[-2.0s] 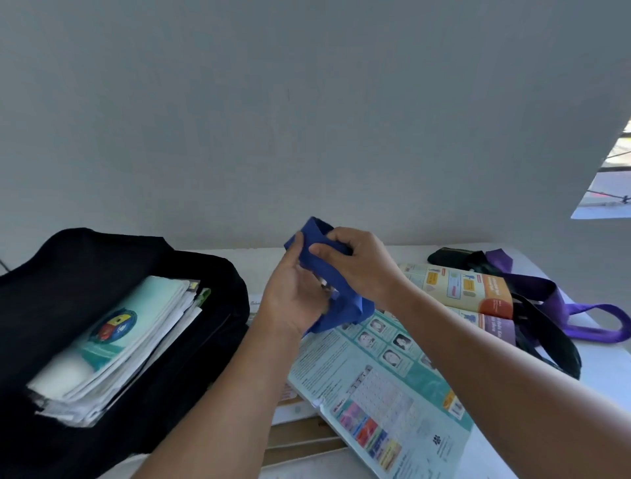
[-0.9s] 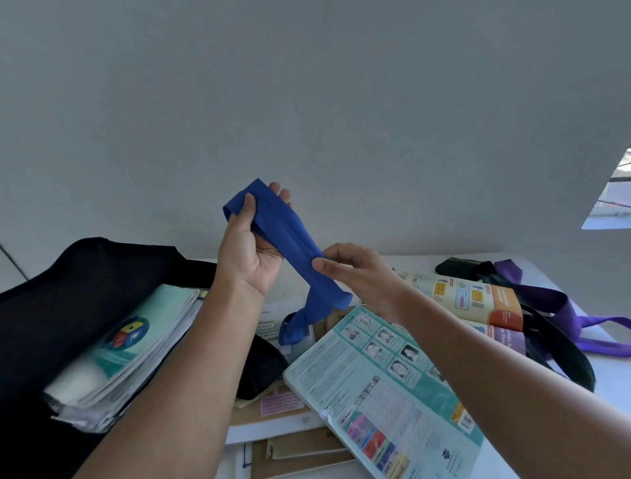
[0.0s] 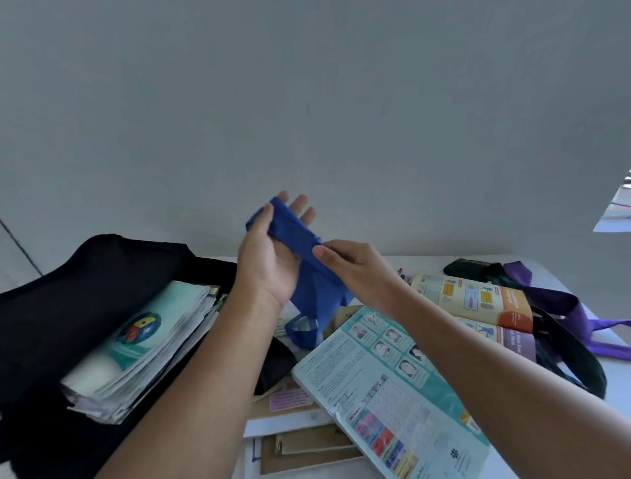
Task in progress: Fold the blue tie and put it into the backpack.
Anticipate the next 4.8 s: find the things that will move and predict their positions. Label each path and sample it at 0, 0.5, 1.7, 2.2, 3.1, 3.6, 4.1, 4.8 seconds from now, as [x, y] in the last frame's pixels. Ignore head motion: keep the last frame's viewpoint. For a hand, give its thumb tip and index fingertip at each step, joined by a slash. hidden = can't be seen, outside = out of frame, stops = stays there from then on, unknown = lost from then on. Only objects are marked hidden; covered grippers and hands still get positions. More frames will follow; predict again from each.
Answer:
blue tie: [308, 262] [296, 289] [306, 275] [285, 286] [351, 300] [369, 241] [364, 229] [379, 268]
left hand: [272, 208]/[290, 196] [258, 225]/[274, 213] [274, 234]/[286, 229] [258, 206]/[272, 193] [371, 275]/[359, 217] [347, 238]/[360, 233] [328, 218]/[341, 210] [365, 232]/[385, 209]
right hand: [316, 247]/[322, 271] [308, 301]/[307, 317] [330, 247]/[328, 230] [291, 282]/[293, 289] [366, 252]/[353, 246] [389, 258]/[384, 234] [413, 259]/[400, 240] [378, 236]/[376, 241]

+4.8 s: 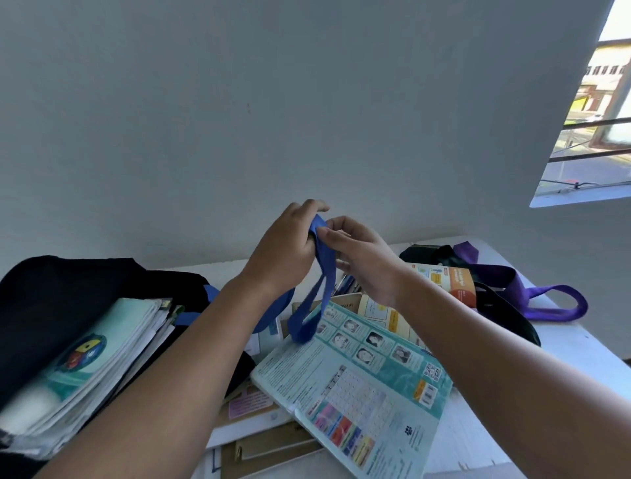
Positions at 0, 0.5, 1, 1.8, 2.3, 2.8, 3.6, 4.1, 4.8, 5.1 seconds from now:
blue tie: [324, 262] [340, 190] [339, 266] [341, 234] [342, 268] [340, 293] [335, 250] [334, 270] [312, 246] [317, 265]
left hand: [307, 228]/[325, 204] [282, 208]/[297, 206] [308, 199]/[330, 180] [324, 226]/[337, 218] [322, 216]/[336, 211] [338, 258]/[350, 231] [344, 255]/[354, 239] [350, 297]/[351, 283] [289, 208]/[292, 206] [310, 228]/[306, 208]
right hand: [319, 231]/[319, 236] [346, 187]/[349, 195] [331, 212]/[319, 224] [340, 167]/[329, 168] [330, 200]/[321, 202] [333, 218]/[323, 219] [344, 193]/[349, 184] [350, 202]/[353, 194] [352, 260]/[351, 247] [349, 253]/[349, 269]

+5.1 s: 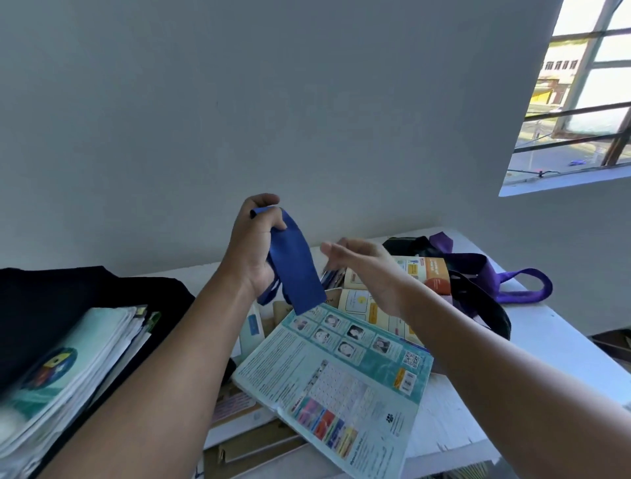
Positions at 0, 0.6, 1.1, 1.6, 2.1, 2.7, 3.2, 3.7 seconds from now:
blue tie: [293, 262] [306, 294] [237, 303] [55, 348] outside outside outside outside
black backpack: [74, 351] [74, 351] [74, 351] [74, 351] outside outside outside outside
left hand: [283, 225]/[279, 205] [309, 239]/[303, 251] [233, 274]/[244, 280] [70, 318]/[75, 327] outside outside outside outside
right hand: [323, 248]/[324, 264] [293, 270]/[288, 272] [261, 291]/[262, 296] [123, 302]/[124, 310] outside [14, 388]/[45, 381] outside outside

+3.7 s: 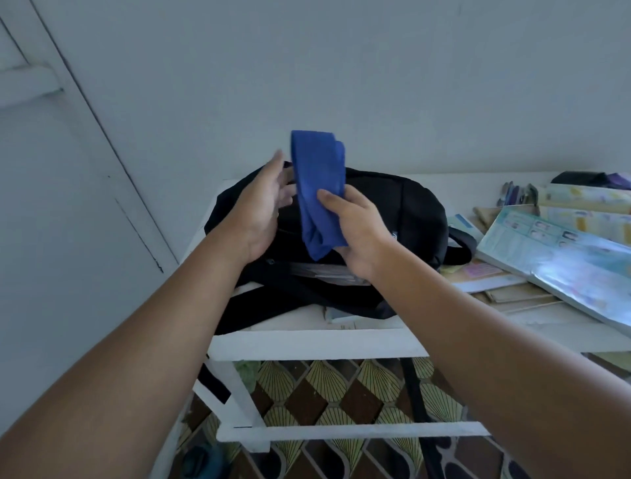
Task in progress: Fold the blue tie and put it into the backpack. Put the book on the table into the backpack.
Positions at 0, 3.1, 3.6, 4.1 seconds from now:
black backpack: [340, 237] [309, 237] [302, 235] [302, 235]
teal OMG Modul workbook: [562, 262] [562, 262] [562, 262] [596, 274]
left hand: [290, 158]/[313, 171] [201, 189]/[155, 171] [469, 171]/[465, 172] [547, 250]/[527, 228]
right hand: [319, 194]/[315, 196] [283, 206]/[288, 183] [479, 179]/[476, 175] [561, 239]/[569, 218]

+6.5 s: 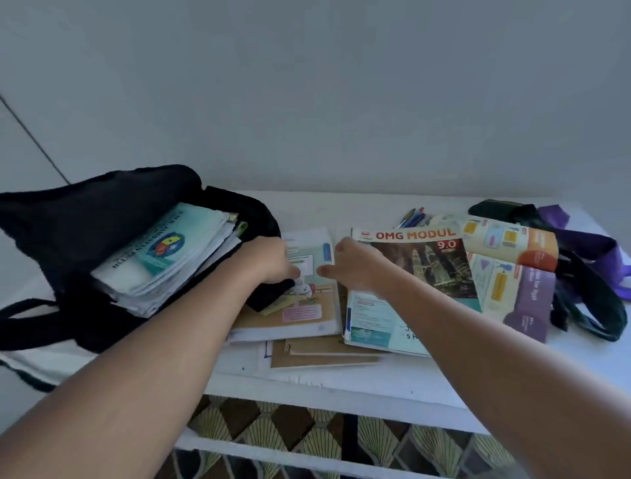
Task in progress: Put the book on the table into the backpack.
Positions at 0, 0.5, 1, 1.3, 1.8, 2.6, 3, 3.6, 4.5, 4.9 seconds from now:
black backpack: [133, 257] [138, 254] [136, 249] [140, 246] [197, 244] stops
Bahasa Melayu textbook: [296, 291] [297, 291] [277, 274] [294, 272] [359, 281] [369, 287] [362, 287] [387, 265] [412, 286] [397, 288]
left hand: [298, 272]/[280, 272] [302, 270]/[284, 271] [234, 230]/[246, 239] [246, 233]/[250, 241] [350, 263]/[310, 246] [346, 264]/[294, 253] [326, 252]/[288, 247] [290, 211]/[277, 228] [387, 272]/[358, 257] [388, 271]/[363, 263]
right hand: [315, 270]/[338, 250] [307, 271]/[336, 262] [298, 244]/[299, 247] [363, 215]/[361, 221] [448, 262]/[440, 262] [439, 277]/[456, 259] [341, 334]/[329, 263] [378, 242]/[367, 216] [420, 275]/[448, 257] [420, 269]/[460, 252]

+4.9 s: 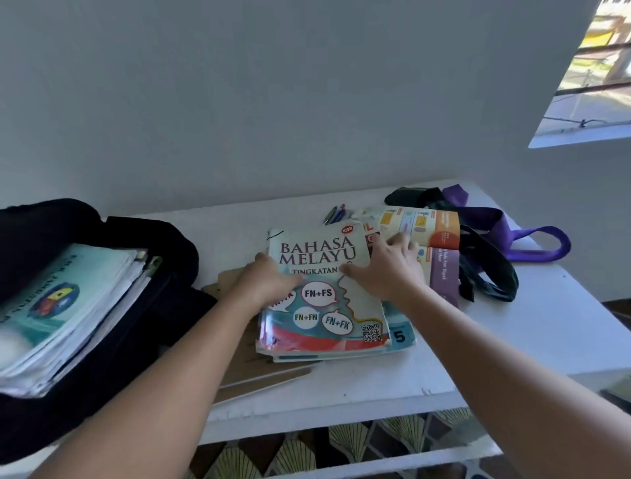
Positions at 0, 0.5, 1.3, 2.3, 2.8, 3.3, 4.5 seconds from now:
teal OMG Modul workbook: [396, 331] [411, 327] [313, 184] [229, 234] [219, 259] [323, 332] [323, 332]
Bahasa Melayu textbook: [320, 291] [333, 288] [254, 227] [297, 248] [279, 262] [280, 288] [280, 288]
textbook with yellow, orange and purple pages: [422, 245] [422, 245] [422, 245] [422, 245] [422, 245] [422, 245] [429, 210]
left hand: [309, 276]/[286, 272] [313, 266]/[295, 253] [242, 233]/[222, 212] [236, 233]/[241, 249] [257, 241]/[249, 245] [345, 260]/[327, 235] [361, 214]/[369, 243]
right hand: [339, 268]/[375, 244] [344, 243]/[364, 248] [280, 211]/[293, 189] [322, 215]/[325, 216] [303, 223]/[318, 219] [410, 222]/[421, 220] [451, 206]/[465, 222]

